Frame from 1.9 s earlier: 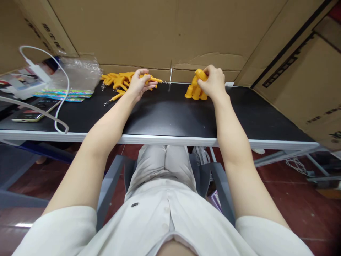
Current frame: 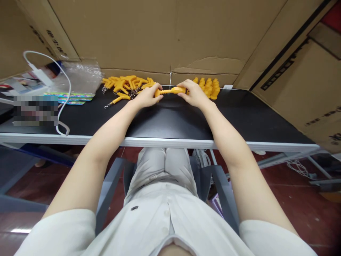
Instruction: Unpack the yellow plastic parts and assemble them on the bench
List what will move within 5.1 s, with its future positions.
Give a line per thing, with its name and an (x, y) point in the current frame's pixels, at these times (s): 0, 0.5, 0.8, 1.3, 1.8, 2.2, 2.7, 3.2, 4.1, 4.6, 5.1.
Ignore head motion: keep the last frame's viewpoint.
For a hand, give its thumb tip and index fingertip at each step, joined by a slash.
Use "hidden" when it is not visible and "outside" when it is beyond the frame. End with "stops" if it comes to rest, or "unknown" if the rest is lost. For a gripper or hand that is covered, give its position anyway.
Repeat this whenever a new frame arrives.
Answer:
right hand: (174, 96)/(173, 88) (172, 95)/(173, 80) (173, 95)/(177, 85) (174, 80)/(181, 92) (176, 79)/(182, 93) (180, 73)/(181, 93) (173, 81)/(181, 88) (172, 78)/(182, 89) (173, 77)/(181, 90) (180, 76)/(181, 93) (178, 87)/(179, 88)

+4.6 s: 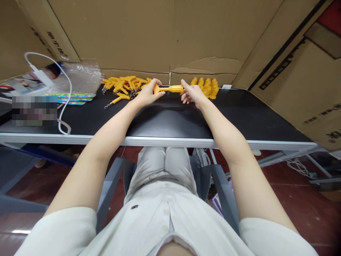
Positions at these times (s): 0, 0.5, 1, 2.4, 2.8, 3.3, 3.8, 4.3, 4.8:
yellow T-handle corkscrew: (162, 89) (161, 88) (162, 89) (162, 90) (163, 90) (178, 74) (183, 86) stops
yellow plastic corkscrew sleeve: (176, 89) (175, 87) (175, 89) (176, 89) (176, 89) (188, 76) (187, 82) (187, 87) (186, 92)
left hand: (165, 94)/(162, 87) (161, 94)/(160, 86) (161, 94)/(160, 87) (161, 95)/(162, 87) (162, 95)/(162, 86) (159, 95)/(161, 90) (159, 98)/(160, 99) (159, 99)/(160, 100) (149, 89)/(152, 88)
right hand: (179, 76)/(180, 93) (177, 87)/(178, 88) (182, 77)/(180, 87) (179, 81)/(179, 89) (178, 81)/(179, 88) (181, 76)/(180, 73) (182, 92)/(179, 89) (183, 91)/(181, 92) (194, 83)/(193, 82)

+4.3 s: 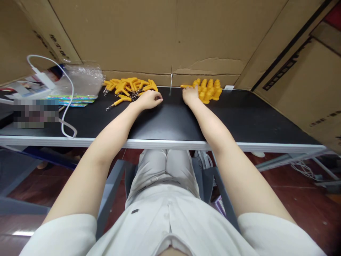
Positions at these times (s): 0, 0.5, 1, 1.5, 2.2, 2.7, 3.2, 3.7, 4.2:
yellow T-handle corkscrew: (119, 102) (119, 102) (123, 98) (127, 87) (133, 69) (151, 84) (150, 82) stops
yellow plastic corkscrew sleeve: hidden hidden hidden (195, 93) (185, 86) (176, 92) (173, 90) stops
left hand: (160, 101)/(162, 102) (150, 91)/(153, 89) (129, 94)/(128, 88) (127, 101)/(123, 90) (133, 71)/(127, 61) (152, 82)/(147, 78) (152, 77)/(148, 79) (153, 78)/(148, 79) (149, 78)/(145, 76)
right hand: (185, 92)/(182, 93) (196, 84)/(195, 83) (192, 96)/(193, 90) (196, 97)/(192, 91) (184, 91)/(183, 83) (177, 97)/(175, 89) (164, 95)/(177, 89) (167, 95)/(176, 89) (171, 93)/(176, 88)

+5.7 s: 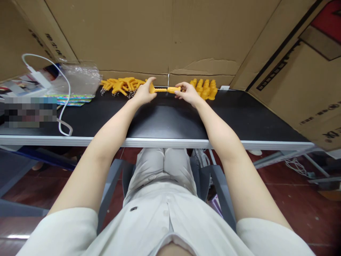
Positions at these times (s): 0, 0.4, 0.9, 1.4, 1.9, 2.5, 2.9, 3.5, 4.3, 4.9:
right hand: (170, 93)/(174, 88) (169, 93)/(174, 87) (170, 92)/(176, 86) (170, 84)/(175, 92) (173, 80)/(177, 93) (177, 73)/(176, 94) (172, 75)/(178, 90) (172, 82)/(176, 84) (169, 83)/(176, 86) (170, 76)/(178, 89)

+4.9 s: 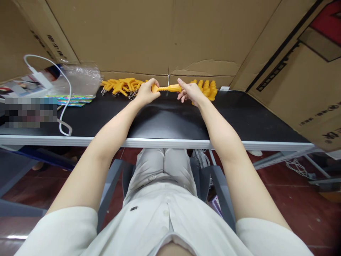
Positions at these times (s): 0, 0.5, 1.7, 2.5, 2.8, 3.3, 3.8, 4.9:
right hand: (170, 76)/(178, 89) (170, 93)/(179, 87) (174, 75)/(180, 92) (173, 86)/(175, 86) (172, 84)/(174, 86) (170, 80)/(176, 86) (171, 77)/(178, 87) (173, 76)/(179, 87)

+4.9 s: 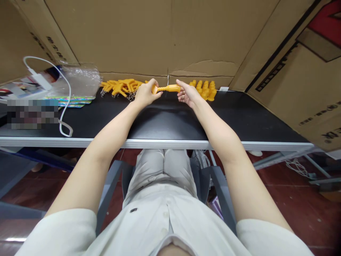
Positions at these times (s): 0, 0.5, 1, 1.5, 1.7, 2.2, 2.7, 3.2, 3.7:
yellow T-handle corkscrew: (161, 89) (161, 89) (161, 89) (161, 89) (162, 89) (162, 88) (179, 79) (177, 84) (178, 85)
yellow plastic corkscrew sleeve: (174, 88) (173, 88) (174, 88) (175, 88) (174, 88) (175, 87) (191, 82) hidden hidden
left hand: (159, 95)/(157, 88) (159, 94)/(157, 86) (159, 94)/(157, 86) (158, 93)/(158, 86) (158, 93)/(158, 85) (161, 95)/(161, 79) (160, 96)/(161, 81) (160, 96)/(162, 86) (160, 97)/(162, 87)
right hand: (172, 76)/(179, 88) (174, 78)/(179, 89) (175, 78)/(179, 89) (176, 79)/(179, 89) (176, 80)/(179, 89) (179, 79)/(178, 87) (182, 80)/(185, 80) (175, 90)/(177, 84) (174, 95)/(176, 90)

